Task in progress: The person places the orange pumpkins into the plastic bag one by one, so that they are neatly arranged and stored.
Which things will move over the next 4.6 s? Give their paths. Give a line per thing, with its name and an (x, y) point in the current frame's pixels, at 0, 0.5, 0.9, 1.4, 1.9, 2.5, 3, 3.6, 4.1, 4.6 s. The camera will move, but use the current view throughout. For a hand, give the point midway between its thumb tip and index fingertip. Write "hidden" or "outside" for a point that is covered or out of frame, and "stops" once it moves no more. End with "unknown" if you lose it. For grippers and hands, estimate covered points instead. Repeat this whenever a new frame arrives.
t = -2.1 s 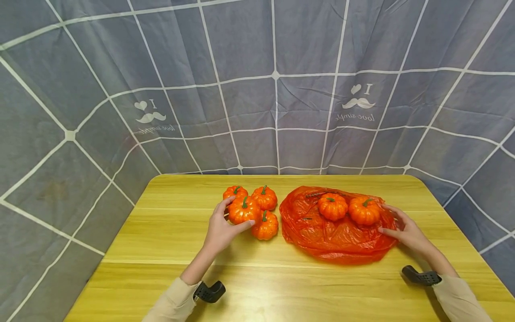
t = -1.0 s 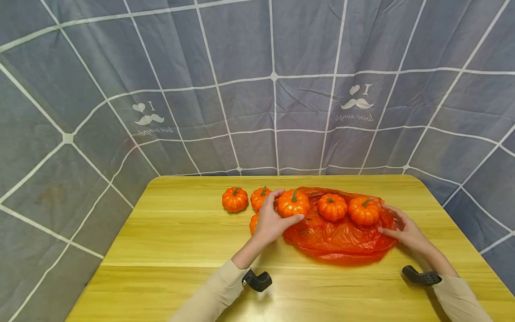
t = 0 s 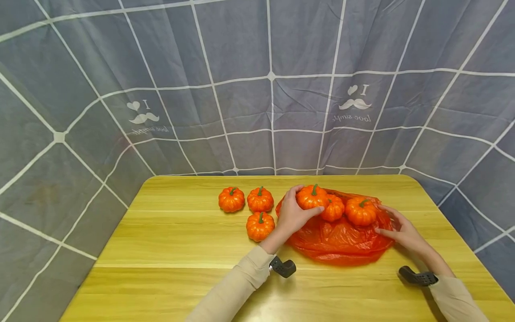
small orange pumpkin: (312, 199) (308, 202) (304, 201) (304, 203) (303, 205) stops
left hand: (310, 196) (307, 199) (303, 199) (301, 200) (301, 202) (302, 204) (300, 204) (300, 200) (293, 200) (273, 203)

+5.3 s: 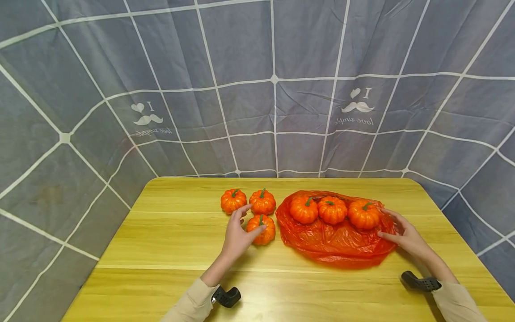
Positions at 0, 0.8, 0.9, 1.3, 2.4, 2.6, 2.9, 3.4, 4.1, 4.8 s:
small orange pumpkin: (262, 229) (261, 229) (261, 229) (261, 229) (263, 229) (264, 228) (268, 227) (286, 222) (319, 218) (347, 222)
left hand: (256, 216) (258, 227) (259, 227) (259, 228) (260, 228) (261, 226) (266, 224) (283, 220) (316, 216) (346, 219)

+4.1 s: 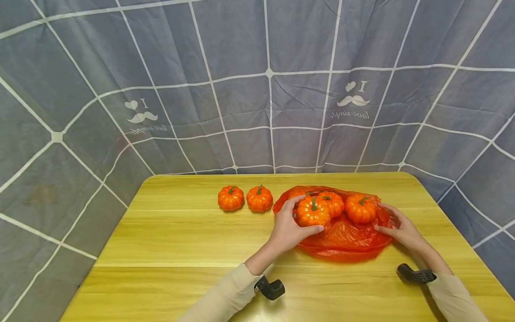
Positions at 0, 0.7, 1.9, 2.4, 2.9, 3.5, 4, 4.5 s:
small orange pumpkin: (313, 213) (342, 216) (356, 225) (356, 230) (358, 234) stops
left hand: (313, 211) (342, 214) (355, 225) (356, 230) stops

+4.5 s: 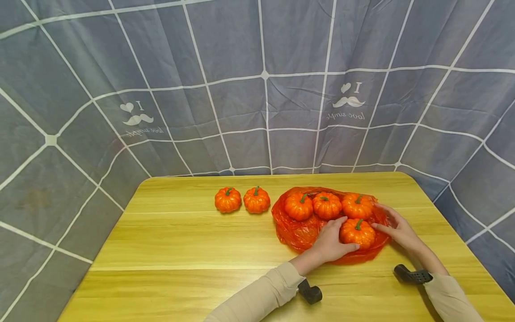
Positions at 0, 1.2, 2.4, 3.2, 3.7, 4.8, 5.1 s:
left hand: (351, 232) (308, 217) (237, 211) (223, 199) stops

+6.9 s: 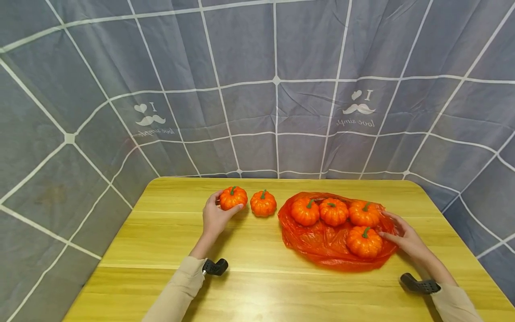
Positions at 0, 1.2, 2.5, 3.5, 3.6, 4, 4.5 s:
small orange pumpkin: (233, 199) (288, 210) (332, 233) (333, 238) stops
left hand: (230, 199) (287, 209) (331, 231) (332, 237) stops

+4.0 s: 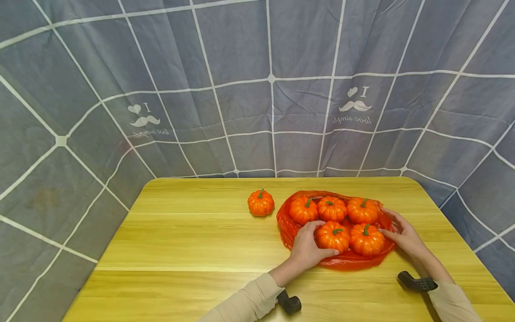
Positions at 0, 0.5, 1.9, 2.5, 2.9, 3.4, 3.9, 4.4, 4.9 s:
left hand: (330, 238) (329, 237) (289, 208) (263, 202) (259, 201) stops

